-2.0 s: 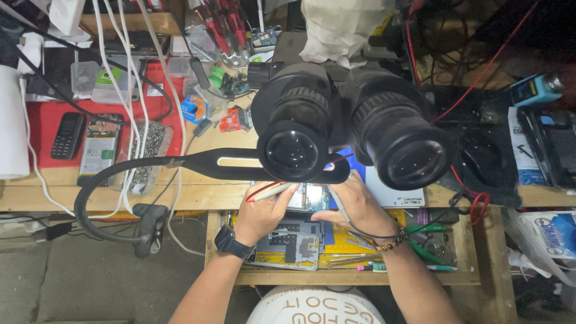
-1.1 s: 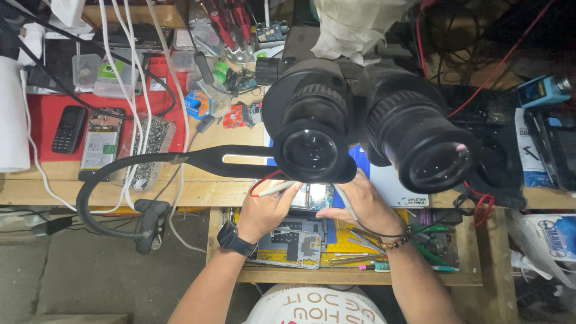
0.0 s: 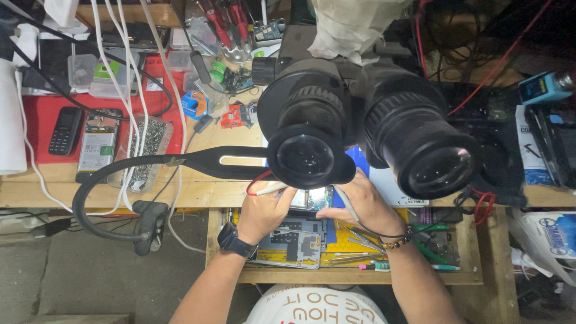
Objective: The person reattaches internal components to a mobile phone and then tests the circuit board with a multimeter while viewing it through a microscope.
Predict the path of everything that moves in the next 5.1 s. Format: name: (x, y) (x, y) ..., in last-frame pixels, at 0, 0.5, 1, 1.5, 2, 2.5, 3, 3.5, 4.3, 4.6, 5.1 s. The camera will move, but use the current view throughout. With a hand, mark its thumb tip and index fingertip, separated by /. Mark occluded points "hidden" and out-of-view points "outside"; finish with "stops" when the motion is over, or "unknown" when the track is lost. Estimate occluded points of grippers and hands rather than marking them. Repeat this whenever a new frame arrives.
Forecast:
white multimeter probe with black lead: (347, 202) (347, 202) (371, 178) (363, 171) (363, 172) (362, 172) (361, 172) (358, 172) (354, 173) (365, 173) (362, 176)
left hand: (295, 186)/(297, 188) (295, 187)/(297, 186) (296, 186)/(302, 181) (292, 189)/(300, 186) (292, 189)/(299, 188) (289, 189)/(297, 186) (293, 189)/(301, 184) (293, 185)/(295, 179) (295, 188)/(299, 181) (293, 189)/(297, 185) (295, 202)/(295, 188)
right hand: (318, 217)/(319, 183) (318, 217)/(320, 178) (347, 174)/(340, 159) (332, 176)/(332, 169) (327, 177)/(328, 166) (328, 176)/(328, 166) (328, 177)/(326, 168) (329, 178)/(330, 165) (328, 174)/(333, 158) (329, 178)/(332, 165) (329, 183)/(332, 166)

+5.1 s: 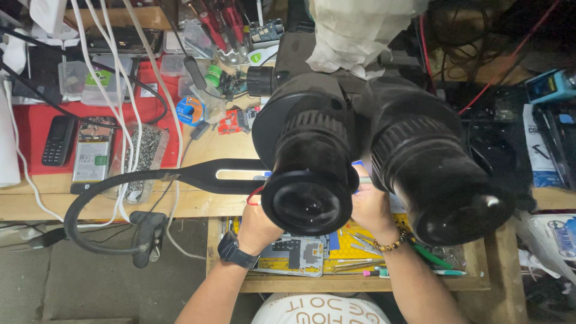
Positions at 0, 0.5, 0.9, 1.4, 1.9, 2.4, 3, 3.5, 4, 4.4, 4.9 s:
white multimeter probe with black lead: (364, 180) (364, 181) (363, 181) (361, 181) hidden hidden (359, 173) (356, 170) (364, 171) stops
left hand: (296, 207)/(296, 193) (299, 210)/(294, 189) (300, 210)/(294, 189) (300, 210)/(294, 189) (290, 204)/(293, 191) (292, 196)/(297, 187) (295, 187)/(298, 179) (297, 185)/(300, 175) (298, 186)/(299, 181) stops
right hand: (331, 188)/(334, 170) (334, 187)/(333, 175) (332, 183)/(333, 173) (336, 185)/(341, 187) (330, 188)/(340, 173) (334, 189)/(336, 176) (329, 179)/(331, 177) (330, 176)/(337, 179) (331, 177)/(331, 165) stops

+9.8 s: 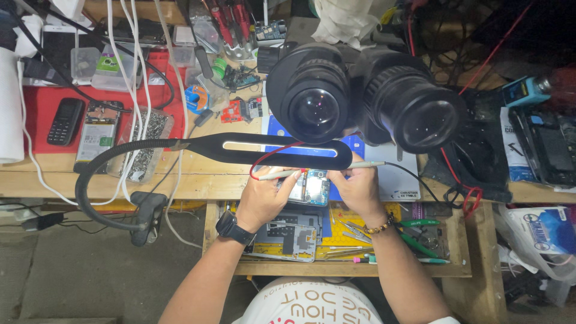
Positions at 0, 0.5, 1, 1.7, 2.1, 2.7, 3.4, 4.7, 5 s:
white multimeter probe with red lead: (277, 175) (282, 173) (291, 169) (296, 166) (295, 168) (290, 171) stops
white multimeter probe with black lead: (362, 165) (366, 163) (369, 159) (374, 155) (374, 156) (370, 161) stops
left hand: (298, 177)/(298, 170) (299, 175)/(301, 169) (305, 170)/(306, 169) (310, 168)/(307, 165) (307, 170)/(307, 168) (304, 172)/(303, 169) stops
right hand: (328, 170)/(328, 159) (331, 168)/(331, 159) (342, 160)/(341, 160) (347, 155)/(346, 155) (346, 157)/(344, 156) (340, 162)/(339, 160) stops

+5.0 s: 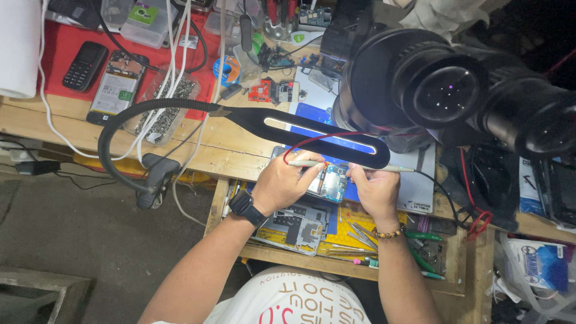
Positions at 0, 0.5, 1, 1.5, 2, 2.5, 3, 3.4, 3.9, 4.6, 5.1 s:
white multimeter probe with red lead: (304, 163) (304, 163) (304, 163) (304, 163) (304, 162) (317, 153) (315, 153) (292, 160) stops
white multimeter probe with black lead: (385, 167) (385, 168) (385, 167) (385, 167) (381, 167) (385, 155) (386, 154) (367, 164) (365, 166) (375, 165) (372, 164)
right hand: (354, 165)/(352, 163) (353, 165)/(351, 161) (352, 164)/(352, 161) (351, 163)/(350, 162) (349, 164)/(349, 159) (360, 152)/(360, 157) (357, 150)/(356, 156) (339, 164)/(343, 162) (338, 164)/(342, 164) (345, 162)/(344, 154) (342, 162)/(342, 154)

